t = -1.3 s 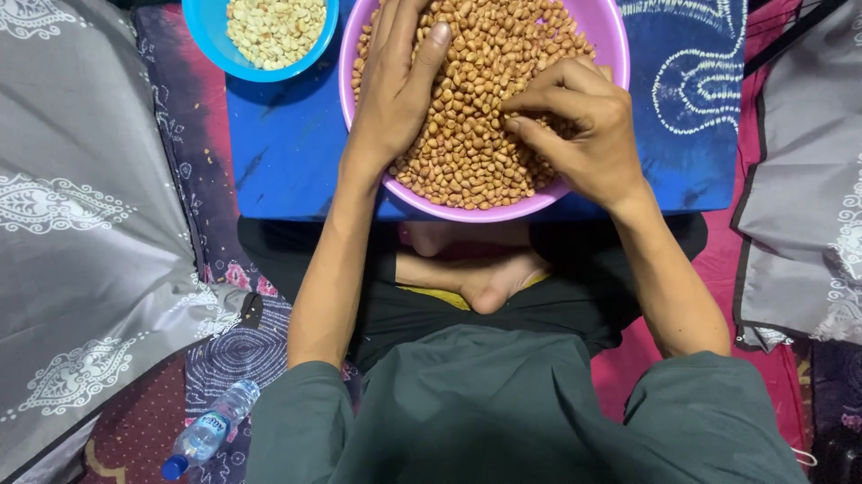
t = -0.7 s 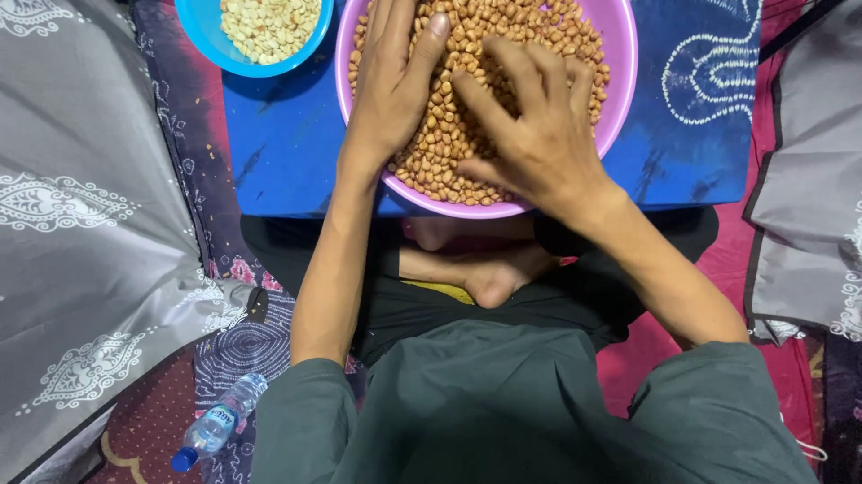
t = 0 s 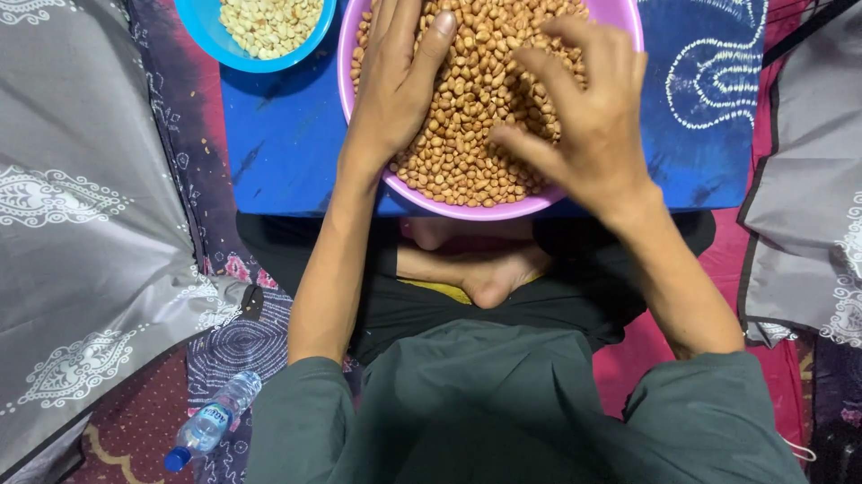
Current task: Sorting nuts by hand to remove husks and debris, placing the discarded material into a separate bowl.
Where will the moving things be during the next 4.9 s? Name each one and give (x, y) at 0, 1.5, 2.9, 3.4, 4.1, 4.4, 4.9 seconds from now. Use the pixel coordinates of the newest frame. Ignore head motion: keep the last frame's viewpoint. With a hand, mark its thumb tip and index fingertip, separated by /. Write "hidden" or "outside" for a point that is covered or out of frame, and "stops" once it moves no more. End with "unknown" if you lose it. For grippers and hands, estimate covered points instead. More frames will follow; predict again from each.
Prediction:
left hand: (446, 26)/outside (453, 52)/outside (418, 15)/outside (425, 17)/outside (434, 21)/outside (437, 24)/outside (438, 29)/outside
right hand: (485, 125)/(515, 53) (442, 38)/(447, 16) (481, 93)/outside (530, 81)/outside (503, 61)/outside (499, 44)/(495, 7) (478, 145)/(480, 84)

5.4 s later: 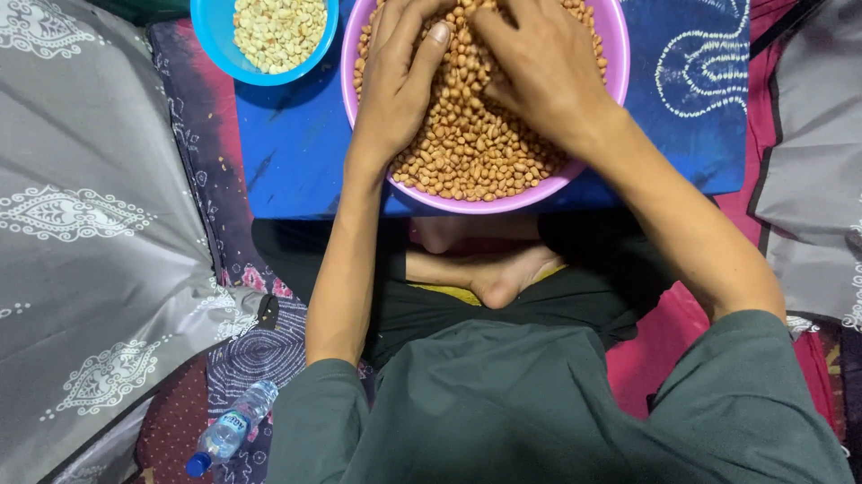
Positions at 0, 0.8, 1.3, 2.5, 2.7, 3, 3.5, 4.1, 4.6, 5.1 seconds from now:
left hand: (441, 34)/(451, 1) (467, 55)/outside (465, 58)/(458, 0) (465, 64)/(458, 3) (464, 61)/(457, 0) (445, 71)/(437, 26) (459, 56)/outside (466, 63)/outside (464, 67)/(462, 1) (504, 44)/(514, 21)
right hand: (494, 84)/(482, 25) (566, 69)/(567, 41) (506, 114)/(510, 108) (510, 120)/(495, 103) (496, 100)/(486, 84) (362, 25)/(360, 12) outside (551, 4)/outside (543, 7)/outside outside

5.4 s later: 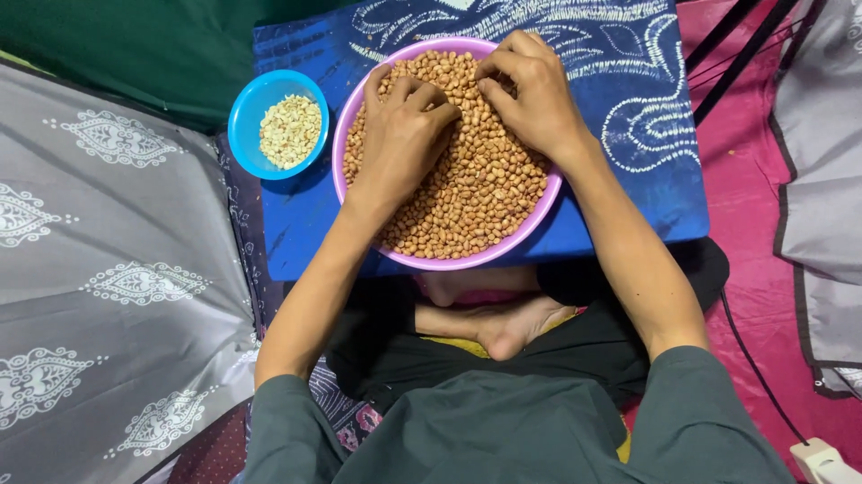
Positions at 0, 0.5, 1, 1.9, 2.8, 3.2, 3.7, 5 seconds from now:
left hand: (456, 122)/(456, 111) (436, 107)/(433, 100) (299, 114)/(295, 108) (438, 107)/(427, 93) (291, 114)/(286, 100) (306, 122)/(310, 110) (473, 198)/(446, 126) (454, 170)/(455, 166)
right hand: (485, 80)/(483, 77) (489, 82)/(482, 76) (484, 89)/(477, 78) (476, 99)/(472, 85) (473, 97)/(478, 88) (475, 88)/(480, 88) stops

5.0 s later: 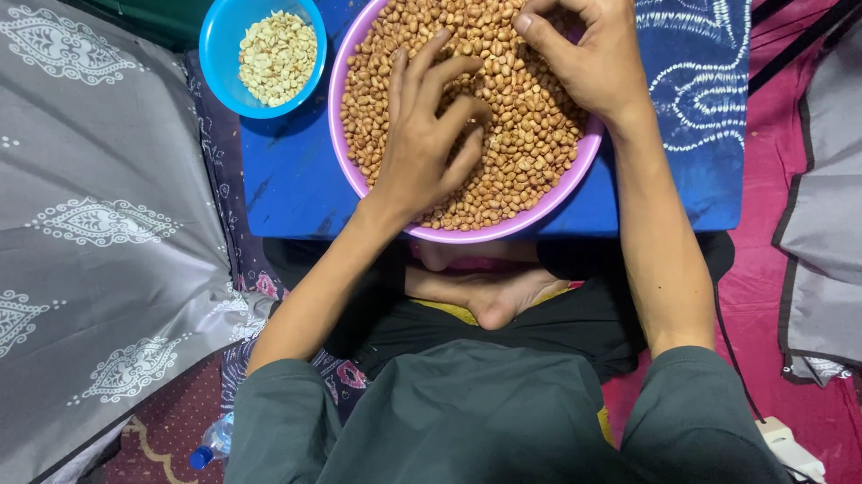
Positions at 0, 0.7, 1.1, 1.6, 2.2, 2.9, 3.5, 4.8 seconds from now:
left hand: (481, 128)/(483, 122) (488, 128)/(484, 121) (438, 107)/(434, 101) (454, 116)/(447, 110) (307, 52)/(304, 45) (407, 95)/(379, 44) (447, 91)/(416, 27) (379, 65)/(411, 14)
right hand: (523, 22)/(524, 18) (521, 27)/(523, 22) (505, 63)/(490, 51) (502, 69)/(494, 52) (500, 64)/(504, 49) (519, 17)/(520, 16) (503, 21)/(516, 64) (512, 135)/(501, 121)

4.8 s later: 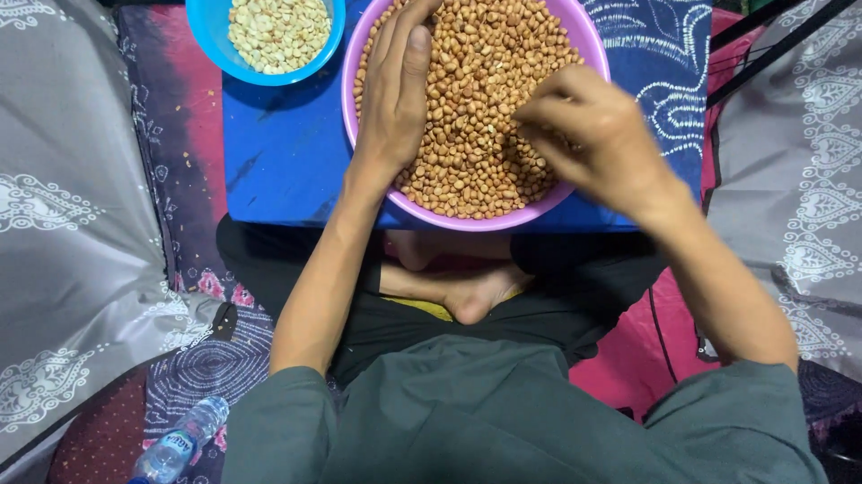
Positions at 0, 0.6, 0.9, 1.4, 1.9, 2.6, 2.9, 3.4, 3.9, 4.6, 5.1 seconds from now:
brown peanuts: (474, 105) (474, 105) (474, 105) (474, 105) (474, 105) (474, 105) (474, 105) (470, 87) stops
left hand: (415, 43)/outside (414, 39)/outside (435, 49)/(436, 1) (453, 93)/(452, 84) (451, 74)/(440, 21) (456, 68)/(449, 11) (452, 67)/(445, 13) (424, 38)/(430, 0) (409, 34)/(432, 1) (371, 24)/outside (369, 22)/(415, 0)
right hand: (529, 129)/(521, 114) (491, 124)/(500, 125) (492, 117)/(504, 111) (293, 11)/(290, 6) unknown

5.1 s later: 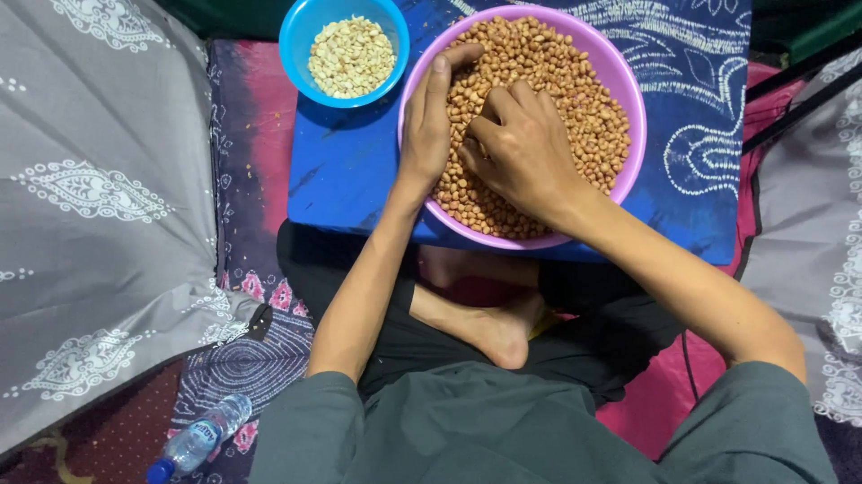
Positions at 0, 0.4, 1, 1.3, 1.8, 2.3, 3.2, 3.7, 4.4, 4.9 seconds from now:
brown peanuts: (520, 128) (520, 128) (520, 128) (520, 128) (520, 128) (517, 139) (527, 142) (526, 144) (524, 145) (534, 145)
left hand: (437, 68)/(477, 53) (442, 69)/(480, 48) (482, 110)/(483, 105) (471, 106)/(473, 78) (498, 96)/(485, 54) (510, 120)/(505, 65) (515, 154)/(523, 69) (518, 143)/(518, 69) (496, 108)/(515, 72) (483, 87)/(505, 66)
right hand: (472, 141)/(484, 138) (493, 141)/(503, 135) (380, 31)/(370, 26) (425, 26)/(411, 16) (592, 88)/(588, 95) (568, 70)/(545, 87) (558, 128)/(541, 112) (563, 128)/(536, 101) (514, 157)/(520, 103) (564, 67)/(541, 66)

